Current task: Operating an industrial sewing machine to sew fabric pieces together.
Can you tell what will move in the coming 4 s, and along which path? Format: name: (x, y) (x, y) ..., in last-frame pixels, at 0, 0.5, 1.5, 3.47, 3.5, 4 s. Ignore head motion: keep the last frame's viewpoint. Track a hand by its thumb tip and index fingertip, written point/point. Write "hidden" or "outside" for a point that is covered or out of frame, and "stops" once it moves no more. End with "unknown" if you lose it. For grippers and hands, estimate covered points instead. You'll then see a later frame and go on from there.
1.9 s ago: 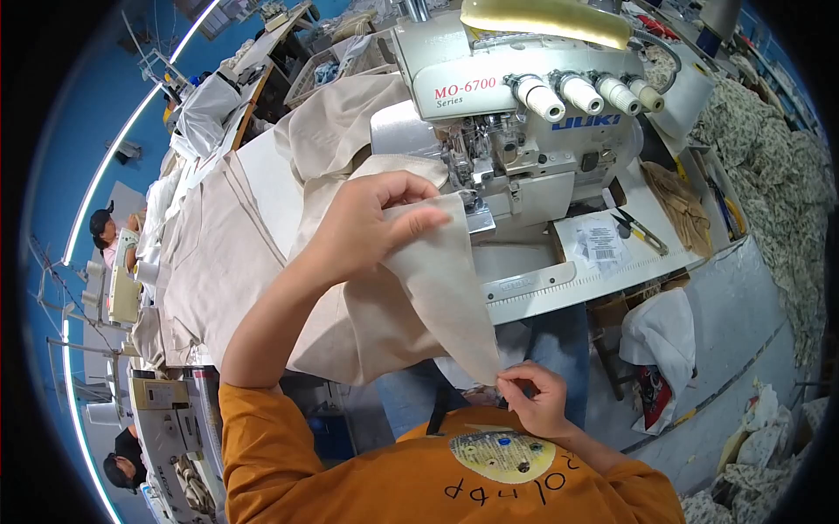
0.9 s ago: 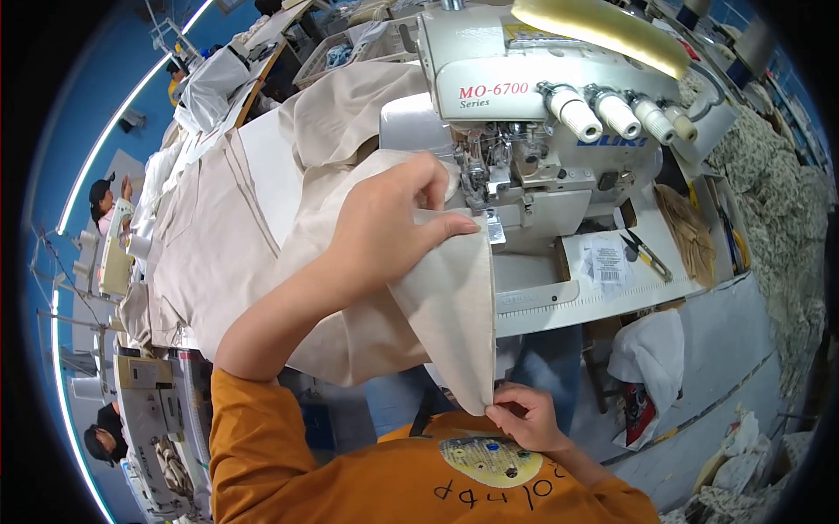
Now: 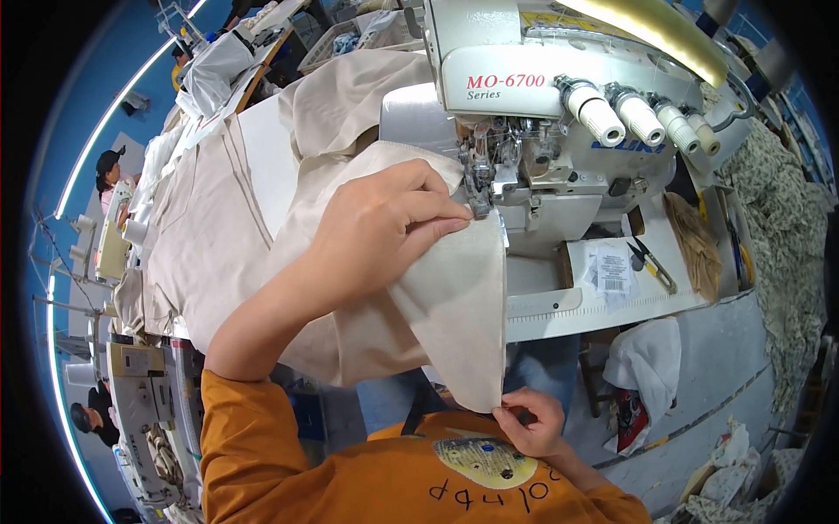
beige fabric garment piece: (419, 291) (415, 281) (375, 263) (410, 240) stops
left hand: (455, 227)/(459, 219) (452, 210)/(459, 201) (212, 223)/(187, 214) (360, 289)/(329, 242) (348, 305)/(308, 260) (322, 329)/(312, 308)
right hand: (497, 408)/(497, 403) (496, 407)/(493, 400) (482, 402)/(478, 393) (492, 360)/(488, 350) (492, 360)/(487, 348) (625, 294)/(633, 276)

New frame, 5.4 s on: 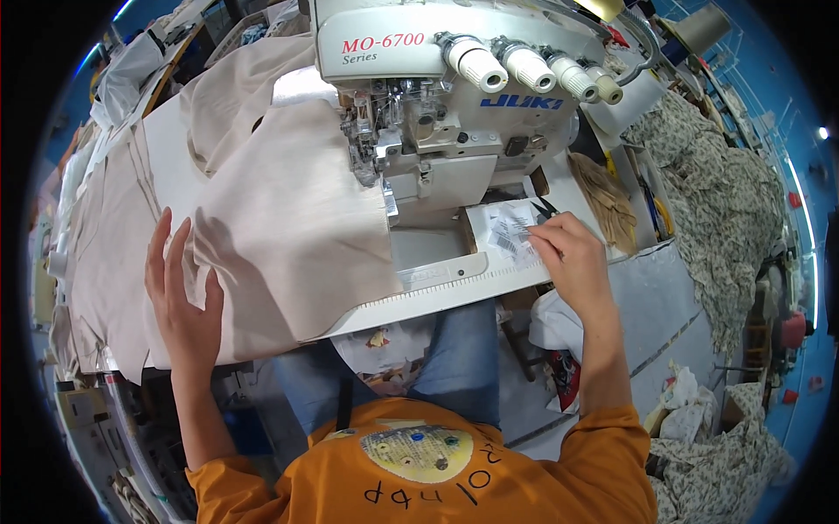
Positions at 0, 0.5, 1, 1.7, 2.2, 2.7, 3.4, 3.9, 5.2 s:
beige fabric garment piece: (295, 229) (274, 244) (274, 244) (277, 243) (275, 241) (270, 237) (274, 244) (278, 231) (273, 228)
white care label: (511, 231) (501, 261) (419, 330) (433, 311) (429, 315) hidden hidden (369, 336) (374, 324)
left hand: (200, 277)/(189, 220) (432, 336)/(437, 288) (402, 320)/(402, 311) (368, 308)/(366, 296) (348, 322)/(355, 309) (333, 338)/(340, 323) (240, 162)/(241, 161) (267, 297)/(251, 254) (343, 363)/(366, 353)
right hand: (534, 242)/(534, 229) (493, 295)/(486, 279) (430, 333)/(433, 297) (451, 302)/(451, 293) (455, 317)/(450, 304) (411, 311)/(402, 298) (368, 318)/(365, 306) (384, 311)/(383, 300) (410, 302)/(390, 293)

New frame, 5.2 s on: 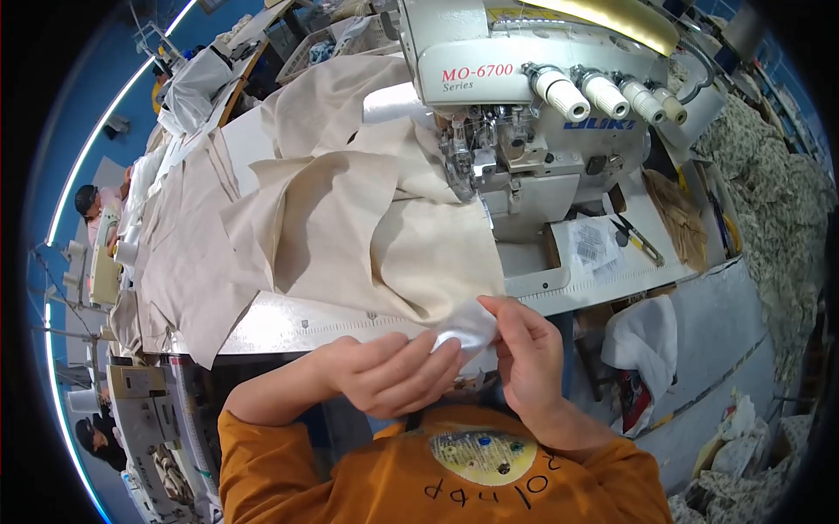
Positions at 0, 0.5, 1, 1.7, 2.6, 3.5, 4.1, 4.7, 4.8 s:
beige fabric garment piece: (374, 236) (356, 199) (357, 196) (359, 190) (359, 185) (353, 184) stops
white care label: (464, 330) (461, 239) (474, 242) (472, 229) (470, 228) (472, 229) (473, 228) (466, 227) (464, 235)
left hand: (430, 364)/(453, 357) (422, 262)/(448, 240) (426, 265)/(460, 237) (425, 259)/(460, 224) (428, 256)/(465, 226) (434, 259)/(468, 230) (433, 260)/(469, 228) (437, 262)/(467, 229) (446, 268)/(468, 228)
right hand: (497, 312)/(479, 302) (478, 325)/(488, 286) (478, 334)/(492, 286) (477, 336)/(488, 290) (473, 342)/(490, 283) (473, 341)/(490, 285) (493, 342)/(505, 282) (505, 253)/(491, 238) (505, 254)/(491, 239)

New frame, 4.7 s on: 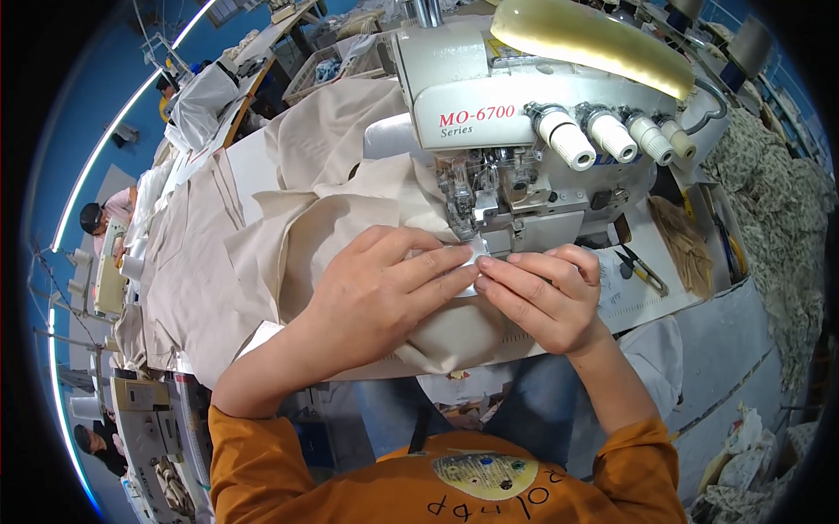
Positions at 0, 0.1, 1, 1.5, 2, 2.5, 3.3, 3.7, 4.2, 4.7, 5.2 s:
beige fabric garment piece: (347, 220) (348, 220) (378, 255) (376, 259) (365, 263) (372, 267) (373, 260) (374, 262) (372, 260) (388, 279) (396, 298)
white care label: (468, 267) (466, 275) (449, 273) (449, 278) (448, 278) hidden hidden hidden hidden hidden hidden
left hand: (439, 302)/(468, 270) (447, 308)/(469, 269) (350, 242)/(351, 219) (350, 273)/(344, 213) (338, 209)/(340, 204) (436, 351)/(446, 323) (450, 360)/(453, 323) (454, 373)/(456, 322) (452, 364)/(447, 329) (441, 377)/(455, 362) (451, 400)/(486, 380)
right hand: (506, 293)/(493, 278) (506, 294)/(493, 279) (507, 291)/(498, 279) (508, 292)/(497, 280) (505, 290)/(496, 277) (509, 294)/(495, 279) (507, 295)/(499, 281) (504, 298)/(496, 287) (481, 338)/(487, 308) (480, 378)/(474, 370) (491, 395)/(507, 342)

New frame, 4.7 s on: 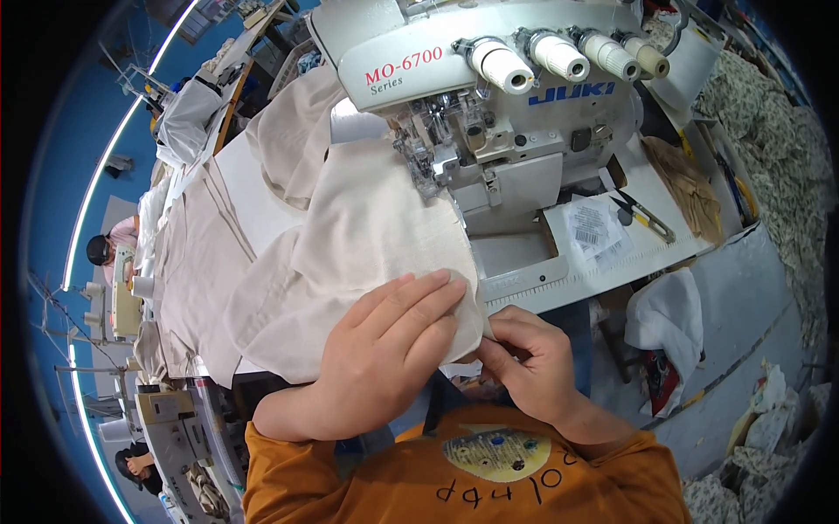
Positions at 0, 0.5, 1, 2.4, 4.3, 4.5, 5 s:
beige fabric garment piece: (364, 249) (373, 267) (365, 267) (363, 262) (354, 265) stops
left hand: (431, 345)/(439, 328) (442, 369)/(474, 345) (466, 411)/(468, 404) (413, 329)/(398, 277) (445, 341)/(443, 311) (391, 356)/(388, 325) (422, 392)/(422, 371)
right hand: (472, 343)/(466, 335) (485, 361)/(496, 302) (486, 359)/(478, 346) (471, 368)/(459, 359) (476, 366)/(463, 356) (467, 358)/(454, 355) (466, 382)/(450, 367)

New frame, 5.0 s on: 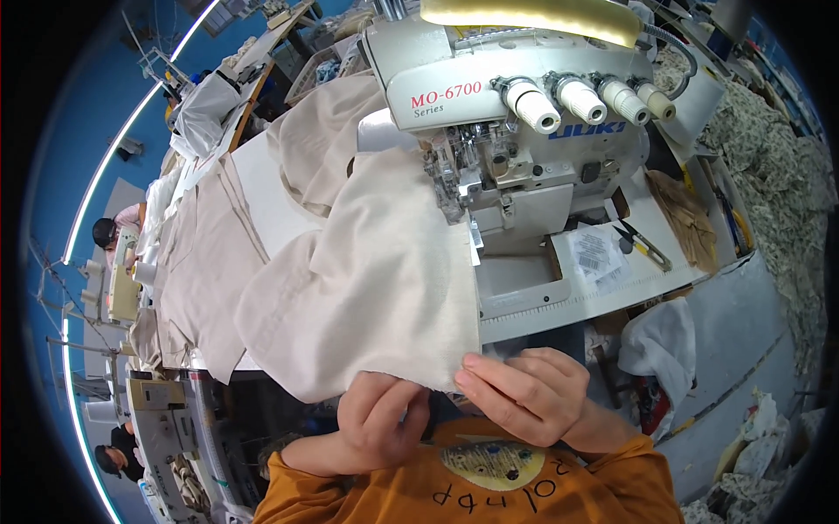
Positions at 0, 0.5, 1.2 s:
left hand: (427, 401)/(431, 379) (398, 411)/(414, 406) (369, 378)/(376, 367)

